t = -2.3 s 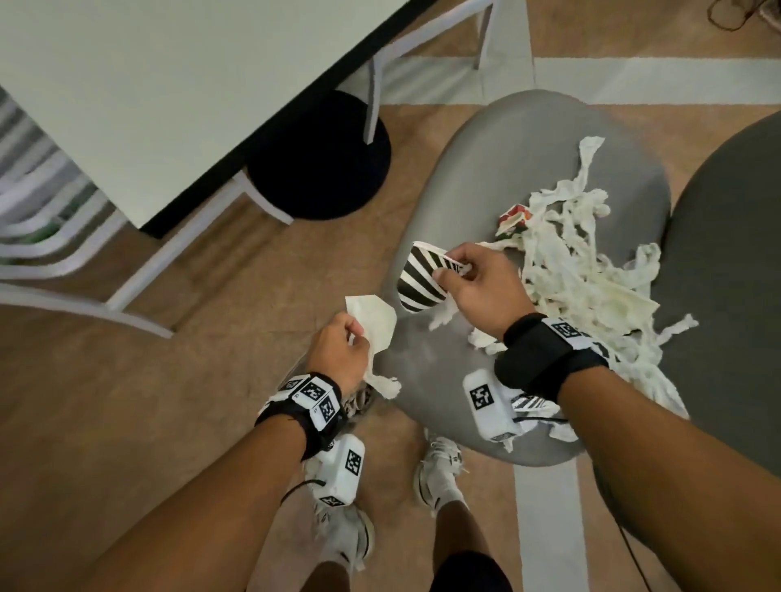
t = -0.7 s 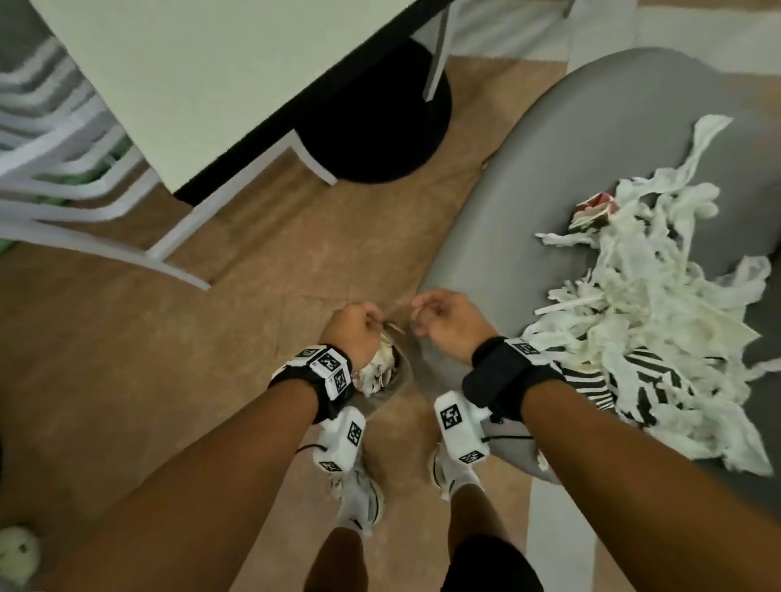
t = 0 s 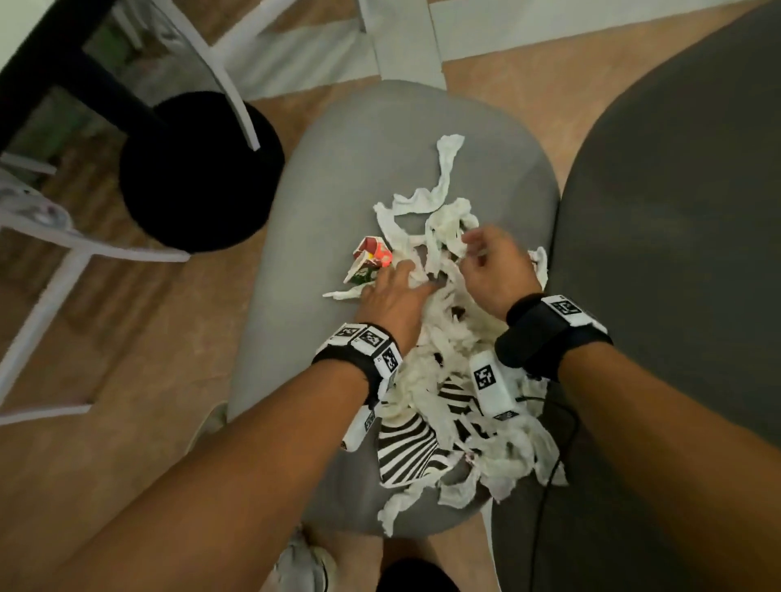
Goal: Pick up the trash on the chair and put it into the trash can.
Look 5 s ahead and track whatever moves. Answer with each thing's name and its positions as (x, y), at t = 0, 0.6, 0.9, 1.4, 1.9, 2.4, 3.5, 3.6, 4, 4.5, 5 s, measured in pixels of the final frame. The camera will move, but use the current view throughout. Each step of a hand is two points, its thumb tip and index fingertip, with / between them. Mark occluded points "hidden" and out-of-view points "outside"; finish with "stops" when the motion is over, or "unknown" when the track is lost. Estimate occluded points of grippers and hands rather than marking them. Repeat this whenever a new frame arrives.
white tissue scrap: hidden (381, 296) (351, 353) (278, 412) (163, 494) (176, 502) hidden hidden hidden hidden hidden
white plastic fork with tissue: hidden (457, 254) (437, 253) (308, 331) (143, 462) (166, 453) hidden hidden hidden hidden hidden
twisted white tissue strip: (437, 181) (437, 181) (437, 181) (437, 181) (437, 181) (437, 181) (437, 181) (437, 181) (437, 181) (429, 208) (416, 261)
left hand: (407, 315)/(436, 285) (370, 304)/(361, 326) (329, 349)/(345, 365) (262, 398)/(274, 384) (164, 508)/(149, 489) (171, 523)/(182, 483) (297, 380)/(306, 361) (359, 390)/(357, 356) (373, 382)/(384, 365) (368, 322)/(345, 333) (401, 381)/(401, 347)
right hand: (464, 258)/(463, 243) (455, 269)/(459, 280) (442, 271)/(441, 270) (329, 358)/(325, 341) (157, 493)/(168, 484) (171, 484)/(171, 476) (326, 364)/(312, 362) (389, 332)/(374, 329) (441, 271)/(440, 252) (430, 242)/(417, 220) (422, 256)/(415, 258)

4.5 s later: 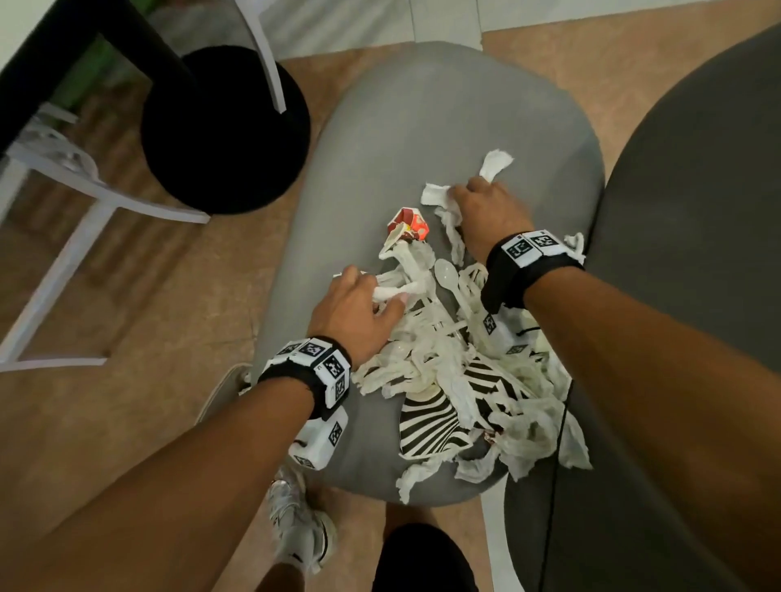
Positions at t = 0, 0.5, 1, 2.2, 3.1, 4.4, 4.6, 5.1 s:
twisted white tissue strip: (470, 183) (454, 236) (493, 274) (331, 359) (205, 439) hidden hidden hidden
small white tissue scrap: hidden hidden (400, 343) (260, 404) (149, 464) hidden hidden hidden
left hand: (402, 294)/(375, 303) (429, 355)/(430, 323) (410, 340)/(386, 360) (260, 392)/(268, 404) (153, 460)/(151, 467) (379, 354)/(385, 334) (382, 340)/(377, 331) (399, 363)/(391, 361)
right hand: (469, 218)/(456, 195) (463, 231)/(454, 233) (489, 294)/(501, 279) (309, 367)/(326, 416) (217, 462)/(235, 410) (458, 301)/(446, 295) (450, 298)/(445, 285) (461, 306)/(463, 302)

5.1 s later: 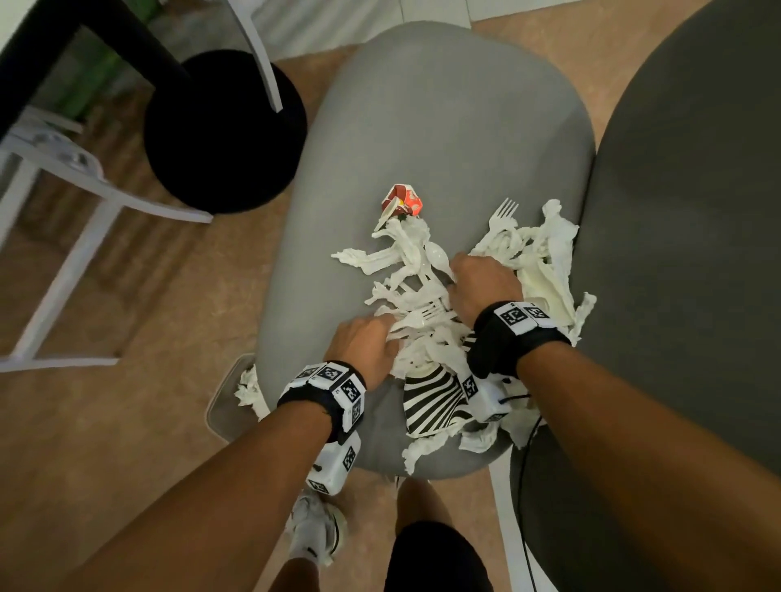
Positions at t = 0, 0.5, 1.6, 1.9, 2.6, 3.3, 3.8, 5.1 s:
white plastic fork: (417, 319) (342, 316) (221, 407) hidden hidden hidden hidden hidden
white plastic spoon: (439, 259) (402, 239) (200, 403) hidden hidden hidden hidden hidden
crushed red paper cup: (400, 204) (400, 204) (400, 204) (400, 204) (400, 204) (407, 206) (331, 243) (236, 424)
flattened cream paper cup: (548, 287) (548, 287) (548, 287) (548, 287) (548, 287) (519, 268) (417, 273) hidden
left hand: (398, 337)/(391, 336) (349, 334)/(330, 351) (217, 431)/(226, 432) (220, 446)/(229, 431) (349, 291)/(356, 272) (396, 239)/(405, 228) (335, 253)/(339, 255) (209, 407)/(223, 403)
right hand: (458, 279)/(460, 276) (412, 254)/(414, 254) (216, 438)/(232, 403) (223, 438)/(223, 411) (450, 288)/(441, 280) (511, 265)/(520, 263) (394, 263)/(413, 270) (251, 387)/(245, 379)

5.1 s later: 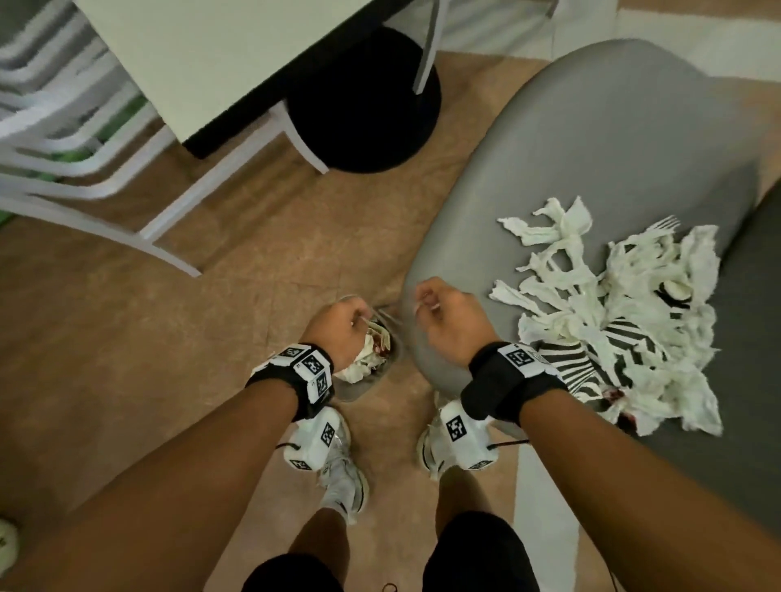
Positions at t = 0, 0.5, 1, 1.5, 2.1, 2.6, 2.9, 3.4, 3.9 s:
white tissue scrap: (519, 299) (519, 299) (520, 311) (499, 289) (486, 280) (453, 291) (391, 300) (327, 357) (329, 352)
tissue wad with plastic utensil: hidden (645, 273) (645, 273) (618, 234) (631, 217) (587, 234) (447, 274) (341, 352) (333, 342)
left hand: (362, 318)/(372, 319) (559, 322)/(581, 290) (561, 311)/(555, 312) (538, 275)/(549, 271) (525, 273)/(524, 271) (465, 276)/(468, 272) (386, 286)/(390, 282) (322, 363)/(328, 364) (322, 363)/(315, 347)
right hand: (423, 306)/(414, 299) (675, 312)/(675, 296) (661, 302)/(657, 292) (618, 284)/(628, 233) (641, 243)/(642, 241) (584, 258)/(582, 244) (454, 303)/(452, 293) (350, 371)/(347, 358) (338, 361)/(348, 326)

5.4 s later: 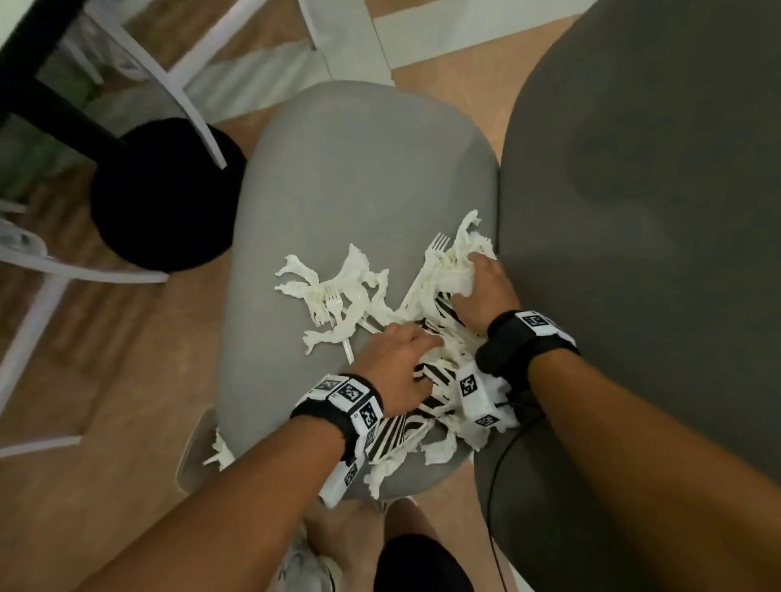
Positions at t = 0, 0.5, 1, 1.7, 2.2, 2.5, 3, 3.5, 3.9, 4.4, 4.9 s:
flattened striped paper cup: (432, 372) (418, 381) (405, 360) (172, 433) hidden hidden hidden hidden hidden hidden hidden
striped paper cup with round base: (449, 311) (431, 314) (424, 288) (260, 377) (225, 460) (222, 448) (222, 448) (222, 448) (222, 448) (222, 448) hidden
flattened striped paper cup: (393, 431) (393, 431) (393, 431) (393, 431) (393, 431) (393, 431) (393, 431) (393, 431) (384, 419) (370, 403) (346, 368)
crumpled white tissue wad: hidden hidden hidden hidden hidden hidden hidden (431, 362) (431, 362) (427, 353) (397, 318)
left hand: (429, 379)/(442, 338) (386, 367)/(403, 360) (383, 370)/(378, 370) (150, 443)/(131, 415) (149, 513)/(132, 493) (122, 534)/(96, 515) (170, 464)/(184, 452) (397, 414)/(388, 383) (389, 406)/(372, 381) (376, 407)/(362, 377) (347, 375)/(326, 348)
right hand: (457, 296)/(470, 260) (442, 307)/(459, 270) (426, 294)/(433, 257) (212, 399)/(240, 359) (162, 503)/(185, 469) (186, 515)/(211, 453) (184, 465)/(212, 479) (437, 376)/(444, 347) (455, 363)/(445, 336) (437, 371)/(442, 336) (398, 327)/(412, 316)

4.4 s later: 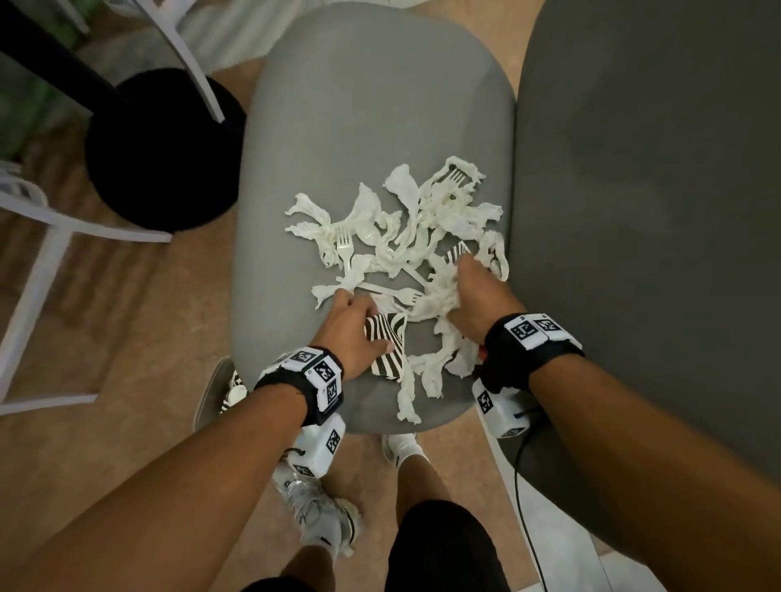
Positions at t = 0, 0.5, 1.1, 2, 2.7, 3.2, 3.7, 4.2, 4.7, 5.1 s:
flattened striped paper cup: (384, 344) (360, 310) (303, 332) (233, 395) stops
crumpled white tissue wad: (442, 290) (414, 250) (341, 243) (181, 412) (220, 445) hidden hidden hidden hidden hidden
white tissue scrap: hidden hidden hidden hidden hidden hidden (404, 253) (382, 251) (360, 256) (268, 345)
white plastic fork with tissue: (449, 186) (449, 186) (449, 186) (449, 186) (449, 186) (449, 186) (449, 186) (427, 186) (426, 175) (314, 276)
left hand: (392, 344)/(376, 316) (363, 310)/(340, 286) (289, 344)/(263, 332) (206, 470)/(200, 452) (194, 462)/(191, 444) (305, 351)/(302, 333) (410, 294)/(423, 255) (376, 255)/(386, 234) (356, 261)/(355, 261) (246, 345)/(245, 351)
right hand: (452, 308)/(457, 274) (414, 259)/(428, 249) (337, 252)/(343, 282) (197, 438)/(189, 418) (213, 429)/(206, 399) (361, 263)/(359, 243) (465, 197)/(476, 173) (443, 185)/(445, 178) (455, 166)/(455, 178) (345, 261)/(345, 270)

